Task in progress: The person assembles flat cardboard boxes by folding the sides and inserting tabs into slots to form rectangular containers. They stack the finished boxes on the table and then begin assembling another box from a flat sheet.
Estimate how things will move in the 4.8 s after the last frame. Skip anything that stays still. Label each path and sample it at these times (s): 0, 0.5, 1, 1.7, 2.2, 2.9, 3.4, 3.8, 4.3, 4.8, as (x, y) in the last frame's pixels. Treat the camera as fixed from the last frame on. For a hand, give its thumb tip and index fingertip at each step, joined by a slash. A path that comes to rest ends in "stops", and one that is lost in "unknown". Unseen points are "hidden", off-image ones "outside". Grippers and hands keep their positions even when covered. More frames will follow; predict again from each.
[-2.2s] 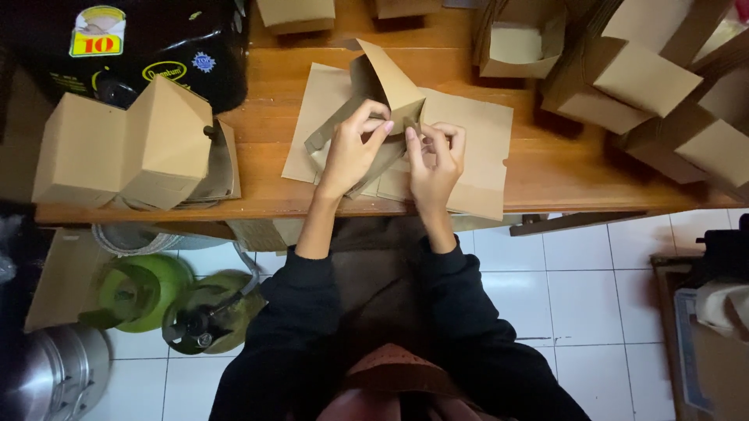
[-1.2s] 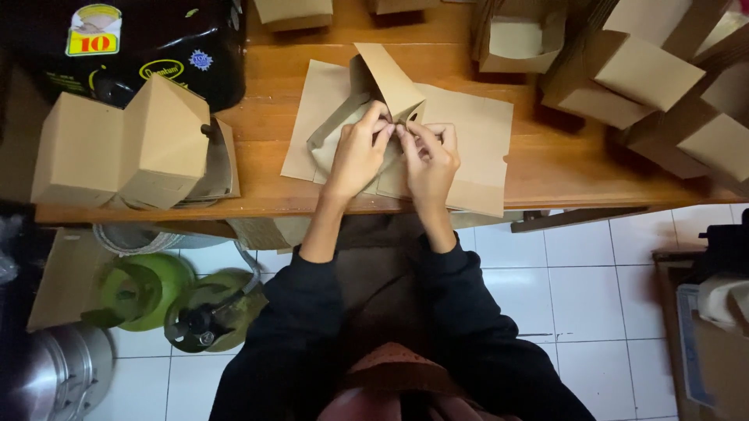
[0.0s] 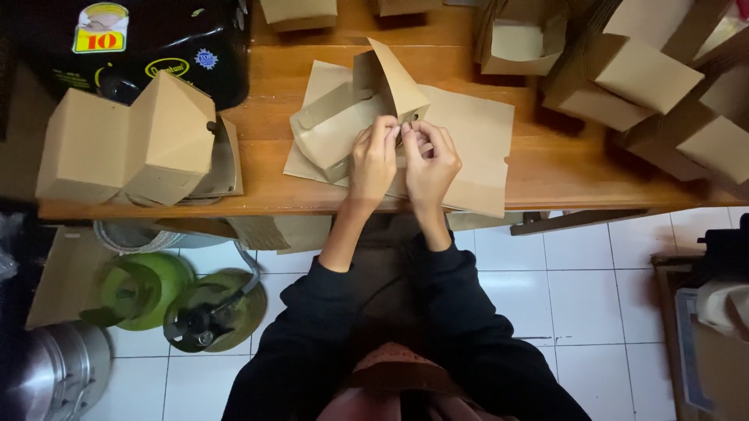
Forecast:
brown cardboard clamshell box: (360, 108) (362, 107) (361, 106) (361, 103) (358, 101) (357, 100) (369, 95) (366, 99) (417, 92) (409, 114)
left hand: (397, 128)/(397, 125) (396, 127)/(399, 113) (398, 130)/(405, 116) (397, 124)/(405, 118) (395, 121)/(398, 113) (397, 121)/(404, 115) (409, 130)/(402, 118) (401, 124)/(394, 129) (375, 142)/(378, 141) (413, 169)/(404, 163)
right hand: (407, 127)/(411, 126) (408, 130)/(413, 129) (410, 128)/(413, 126) (408, 124)/(412, 122) (402, 127)/(409, 123) (402, 123)/(408, 119) (399, 123)/(433, 99) (427, 142)/(433, 104) (444, 124)/(446, 126) (427, 153)/(428, 150)

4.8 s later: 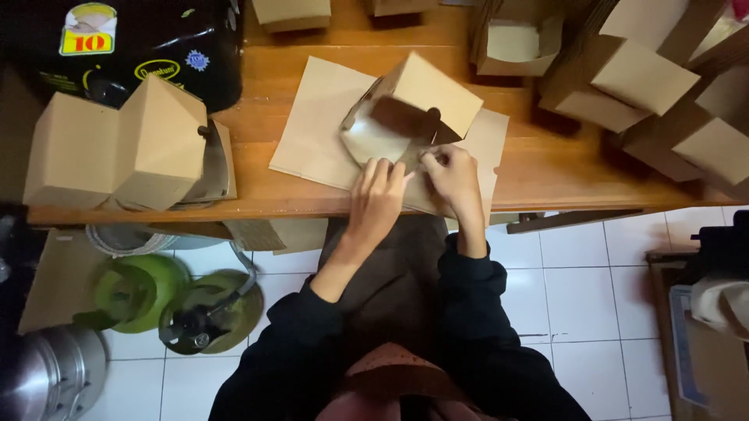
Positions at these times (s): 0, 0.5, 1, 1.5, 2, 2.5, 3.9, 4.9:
brown cardboard clamshell box: (405, 117) (406, 106) (382, 110) (368, 119) (363, 102) (370, 97) (373, 105) (380, 97)
left hand: (410, 174)/(400, 167) (379, 164)/(372, 166) (378, 147)/(368, 142) (375, 156)/(363, 158) (366, 139)/(365, 130) (377, 130)/(373, 131) (383, 145)/(381, 139) (386, 143)/(388, 135)
right hand: (423, 156)/(424, 153) (421, 153)/(423, 150) (399, 156)/(407, 154) (409, 153)/(409, 148) (391, 142)/(393, 145) (395, 137)/(396, 143) (403, 150)/(402, 148) (404, 141)/(403, 141)

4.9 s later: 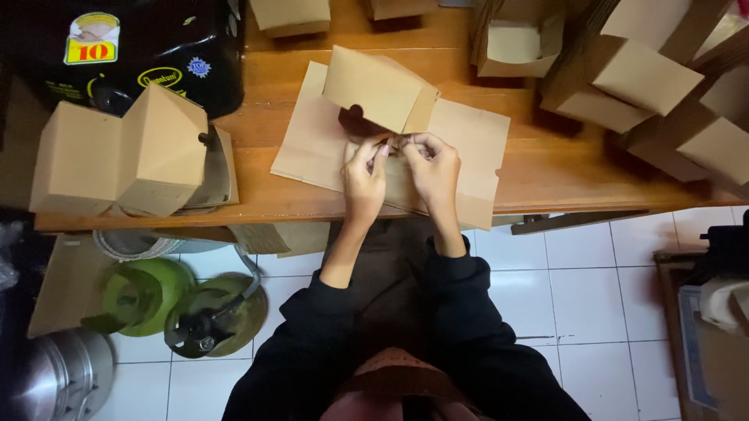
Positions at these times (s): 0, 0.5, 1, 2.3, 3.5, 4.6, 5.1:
brown cardboard clamshell box: (379, 101) (379, 99) (368, 100) (407, 75) (407, 125) (424, 109) (425, 98)
stack of nested cardboard boxes: (517, 36) (517, 36) (517, 36) (517, 36) (517, 36) outside outside
left hand: (386, 146)/(387, 138) (385, 143)/(386, 131) (386, 141)/(388, 130) (415, 136)/(405, 143) (368, 69)/(385, 44) (391, 39)/(395, 30) (391, 26)/(395, 23)
right hand: (404, 144)/(403, 144) (405, 145)/(404, 140) (393, 141)/(397, 135) (428, 141)/(439, 113) (424, 97)/(451, 60) (483, 49)/(487, 48) (463, 73)/(476, 58)

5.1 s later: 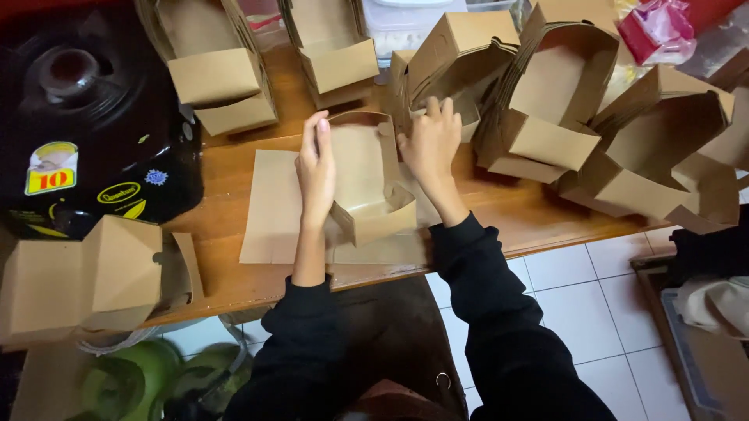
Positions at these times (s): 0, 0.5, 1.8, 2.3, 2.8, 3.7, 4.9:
brown cardboard clamshell box: (365, 175) (312, 205) (421, 257) (382, 206) (382, 252) (356, 181) (328, 181)
stack of nested cardboard boxes: (454, 76) (421, 122) (369, 187) (336, 113) (337, 136) (335, 93) (330, 146)
left hand: (323, 123)/(329, 114) (228, 160)/(245, 136) (355, 212)/(307, 165) (287, 104)/(291, 80) (277, 99)/(290, 109) (284, 92)/(296, 79) (300, 127)/(287, 96)
right hand: (405, 138)/(413, 126) (381, 193)/(393, 180) (440, 205)/(436, 200) (392, 151)/(391, 150) (384, 198)/(379, 196) (385, 126)/(399, 107) (351, 137)/(379, 84)

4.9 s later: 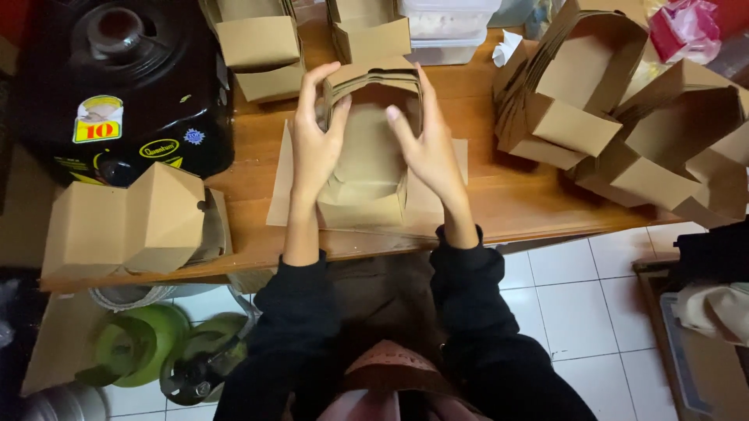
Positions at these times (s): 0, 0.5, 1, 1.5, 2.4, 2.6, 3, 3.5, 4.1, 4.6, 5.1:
brown cardboard clamshell box: (367, 150) (374, 163) (373, 176) (369, 174) (366, 174) (369, 178) (365, 166) (380, 165) (376, 139) (379, 122) (366, 121)
stack of nested cardboard boxes: (372, 117) (376, 127) (374, 141) (372, 139) (367, 142) (372, 145) (369, 132) (386, 131) (382, 108) (384, 100) (371, 99)
left hand: (347, 97)/(340, 67) (330, 119)/(346, 78) (334, 143)/(347, 100) (353, 128)/(330, 82) (323, 124)/(340, 92) (347, 129)/(340, 94) (330, 123)/(321, 81) (353, 166)/(290, 96) (370, 180)/(336, 133) (373, 170)/(335, 136) (340, 158)/(337, 128)
right hand: (391, 110)/(419, 64) (415, 124)/(420, 102) (411, 137)/(404, 89) (411, 145)/(407, 87) (394, 136)/(402, 72) (420, 138)/(400, 88) (405, 141)/(424, 66) (428, 129)/(431, 102) (402, 133)/(429, 101) (432, 135)/(421, 120) (420, 139)/(426, 109)

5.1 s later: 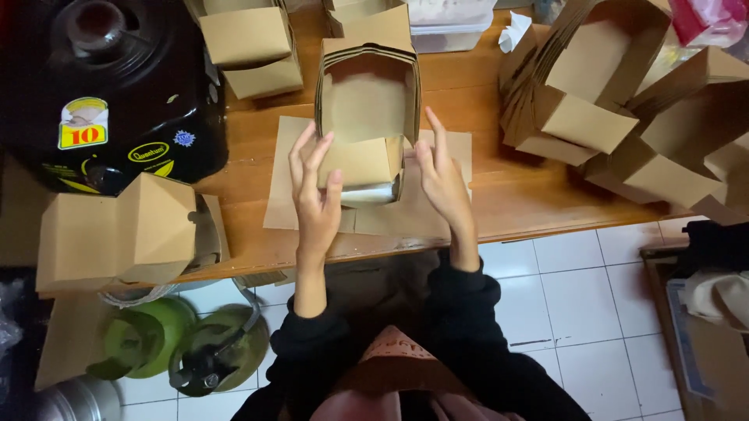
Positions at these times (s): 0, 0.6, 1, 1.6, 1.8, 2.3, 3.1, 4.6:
brown cardboard clamshell box: (363, 126) (360, 116) (352, 116) (352, 125) (346, 131) (345, 128) (350, 131) (352, 140)
left hand: (335, 167)/(331, 135) (394, 153)/(360, 119) (378, 141)/(361, 89) (384, 157)/(362, 103) (384, 173)/(359, 174) (387, 194)/(379, 180) (386, 210)/(387, 205) (355, 204)/(360, 187)
right hand: (421, 142)/(427, 108) (405, 112)/(404, 64) (406, 121)/(401, 66) (405, 124)/(405, 71) (401, 124)/(405, 71) (395, 127)/(399, 78) (401, 124)/(401, 91) (400, 132)/(403, 99)

